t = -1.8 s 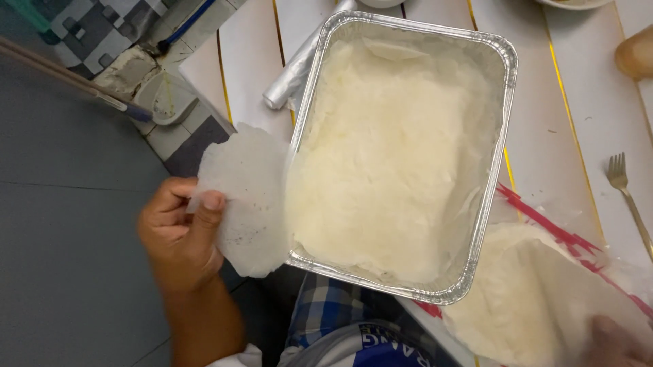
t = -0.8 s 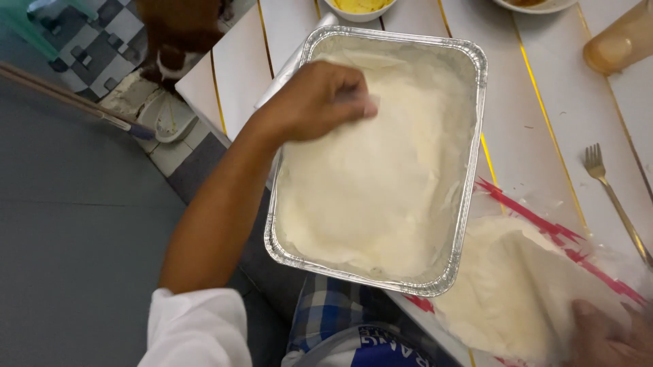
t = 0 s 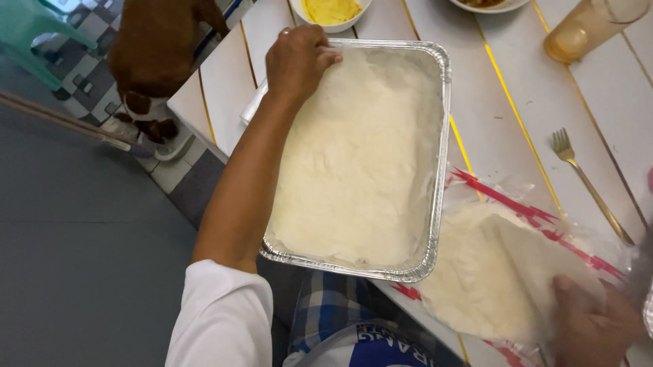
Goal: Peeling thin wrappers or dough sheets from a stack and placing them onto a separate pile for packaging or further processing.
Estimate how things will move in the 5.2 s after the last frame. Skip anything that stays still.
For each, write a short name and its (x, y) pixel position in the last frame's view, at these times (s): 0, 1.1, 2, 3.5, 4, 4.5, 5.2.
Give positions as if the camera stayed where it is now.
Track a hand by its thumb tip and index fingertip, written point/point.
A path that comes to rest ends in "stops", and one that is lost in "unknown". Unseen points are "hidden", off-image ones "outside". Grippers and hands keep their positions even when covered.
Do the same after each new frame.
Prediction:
thin wrappers stuck together: (541, 273) (547, 285) (559, 290) (498, 291) (489, 297) (500, 290) (490, 293)
left hand: (340, 58)/(323, 54) (447, 251)/(453, 214) (425, 312)/(427, 304) (429, 281)/(450, 282) (452, 309)/(449, 283) (469, 324)/(454, 287) (442, 300)/(440, 295)
right hand: (564, 277)/(574, 278) (598, 291)/(594, 282) (612, 295)/(592, 282) (456, 337)/(469, 326) (490, 317)/(483, 319) (463, 321)/(464, 314) (471, 314)/(468, 314)

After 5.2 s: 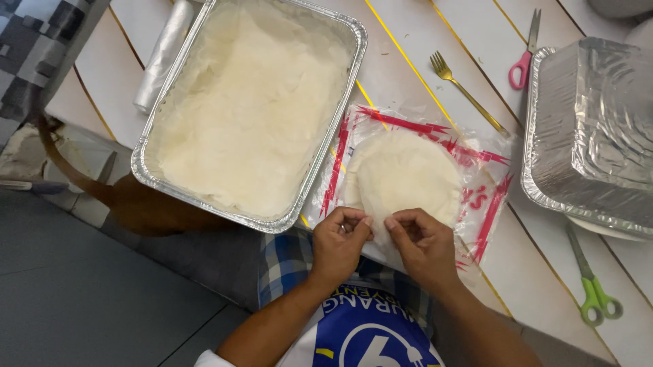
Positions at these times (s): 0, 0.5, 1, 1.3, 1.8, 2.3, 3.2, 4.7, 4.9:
thin wrappers stuck together: (402, 199) (404, 200) (404, 203) (404, 204) (409, 205) (407, 206) (409, 211) (402, 216) (401, 216)
left hand: (369, 220)/(367, 217) (371, 215)/(369, 216) (373, 222)/(370, 225) (374, 223)/(370, 225) (374, 222)/(374, 221) (379, 234)/(378, 234) (379, 237)/(378, 236) (375, 239)/(370, 248) (374, 239)/(372, 248)
right hand: (388, 219)/(386, 220) (388, 229)/(389, 228) (390, 224)/(395, 227) (386, 231)/(392, 234) (387, 238)/(392, 238) (388, 234)/(393, 230) (390, 240)/(398, 235) (391, 235)/(390, 240) (394, 236)/(392, 241)

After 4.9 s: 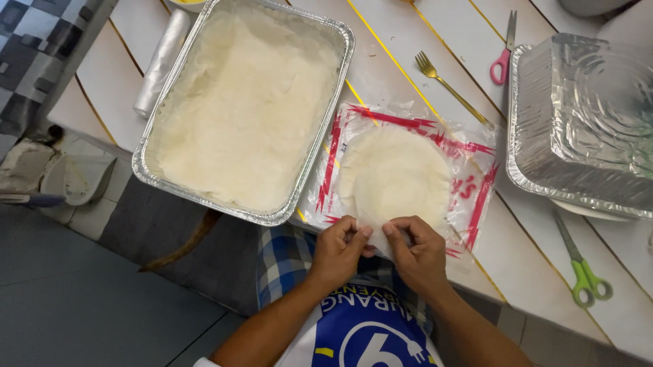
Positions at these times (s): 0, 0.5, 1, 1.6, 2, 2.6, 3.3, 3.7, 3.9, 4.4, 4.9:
thin wrappers stuck together: (394, 204) (394, 208) (389, 210) (387, 209) (394, 201) (394, 204) (389, 216) (387, 219) stops
left hand: (369, 228)/(367, 238) (365, 225)/(364, 231) (363, 226)/(360, 235) (359, 226)/(360, 233) (368, 214)/(367, 222) (375, 214)/(370, 225) (380, 225)/(373, 235) (370, 222)/(368, 237) (373, 220)/(367, 232) (375, 212)/(372, 221) (380, 221)/(372, 233)
right hand: (388, 223)/(386, 228) (375, 238)/(380, 235) (378, 233)/(382, 234) (369, 251)/(375, 248) (383, 228)/(388, 224) (393, 211)/(390, 217) (384, 217)/(383, 219) (388, 213)/(386, 219) (387, 216)/(385, 220) (395, 205)/(391, 213) (391, 218)/(390, 220)

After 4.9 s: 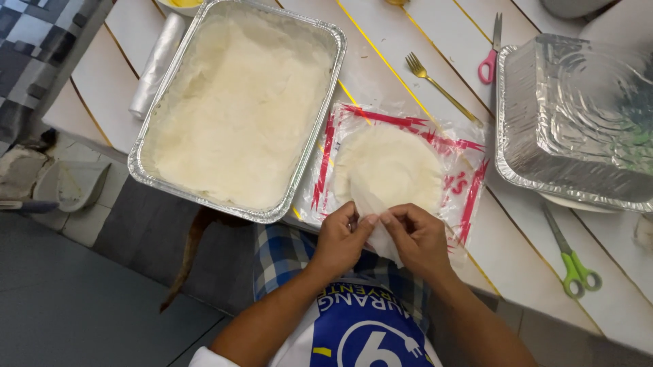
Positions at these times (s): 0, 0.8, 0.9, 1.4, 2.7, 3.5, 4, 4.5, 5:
thin wrappers stuck together: (380, 216) (374, 218) (374, 218) (374, 218) (376, 227) (376, 228) (379, 225) (376, 224) (378, 229)
left hand: (374, 216)/(366, 228) (375, 227)/(372, 231) (373, 229)/(370, 232) (371, 233)/(366, 237) (358, 215)/(358, 220) (359, 222)/(361, 231) (364, 216)/(366, 223) (362, 213)/(364, 220) (364, 209)/(354, 228)
right hand: (384, 212)/(383, 214) (385, 216)/(383, 219) (384, 215)/(384, 219) (387, 215)/(386, 219) (376, 228)/(380, 229) (385, 211)/(384, 220) (373, 219)/(378, 218) (383, 206)/(384, 215) (385, 218)/(385, 225)

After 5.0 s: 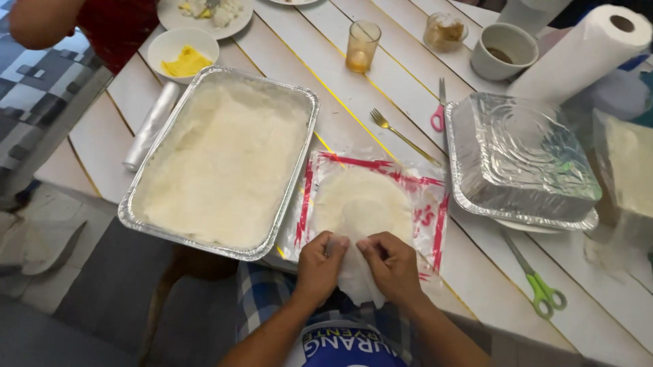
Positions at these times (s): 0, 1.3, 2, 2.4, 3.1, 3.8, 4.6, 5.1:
left hand: (344, 238)/(335, 256) (341, 236)/(340, 250) (342, 240)/(339, 253) (342, 231)/(346, 245) (339, 236)/(343, 252) (346, 232)/(348, 240) (336, 230)/(340, 238) (348, 234)/(345, 244)
right hand: (362, 243)/(363, 250) (358, 238)/(360, 248) (363, 236)/(364, 244) (356, 241)/(359, 243) (359, 232)/(359, 240) (356, 238)/(357, 244) (363, 228)/(363, 240) (364, 226)/(364, 236)

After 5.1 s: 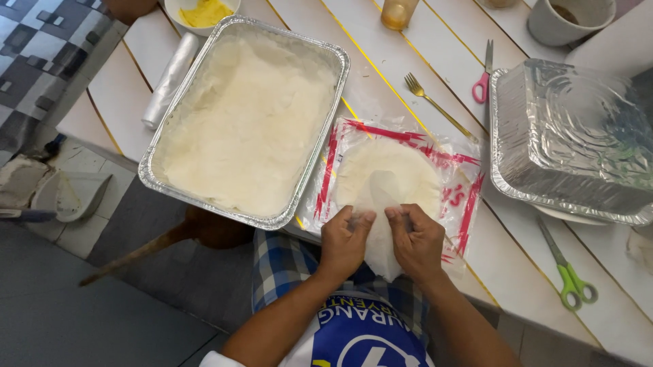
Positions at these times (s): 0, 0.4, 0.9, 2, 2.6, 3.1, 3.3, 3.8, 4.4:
thin wrappers stuck together: (382, 226) (380, 227) (379, 229) (382, 223) (397, 215) (415, 193) (406, 191) (414, 197) (416, 189)
left hand: (372, 213)/(368, 223) (365, 214)/(362, 230) (364, 216)/(360, 229) (361, 202)/(365, 216) (389, 186)/(377, 195) (407, 181)/(398, 190) (387, 179)/(377, 192) (407, 174)/(395, 176) (394, 157)/(384, 168)
right hand: (391, 206)/(390, 216) (395, 205)/(391, 217) (392, 210)/(390, 219) (401, 204)/(399, 219) (404, 209)/(411, 220) (429, 192)/(430, 199) (432, 192)/(429, 198) (424, 205)/(427, 207) (443, 180)/(446, 190)

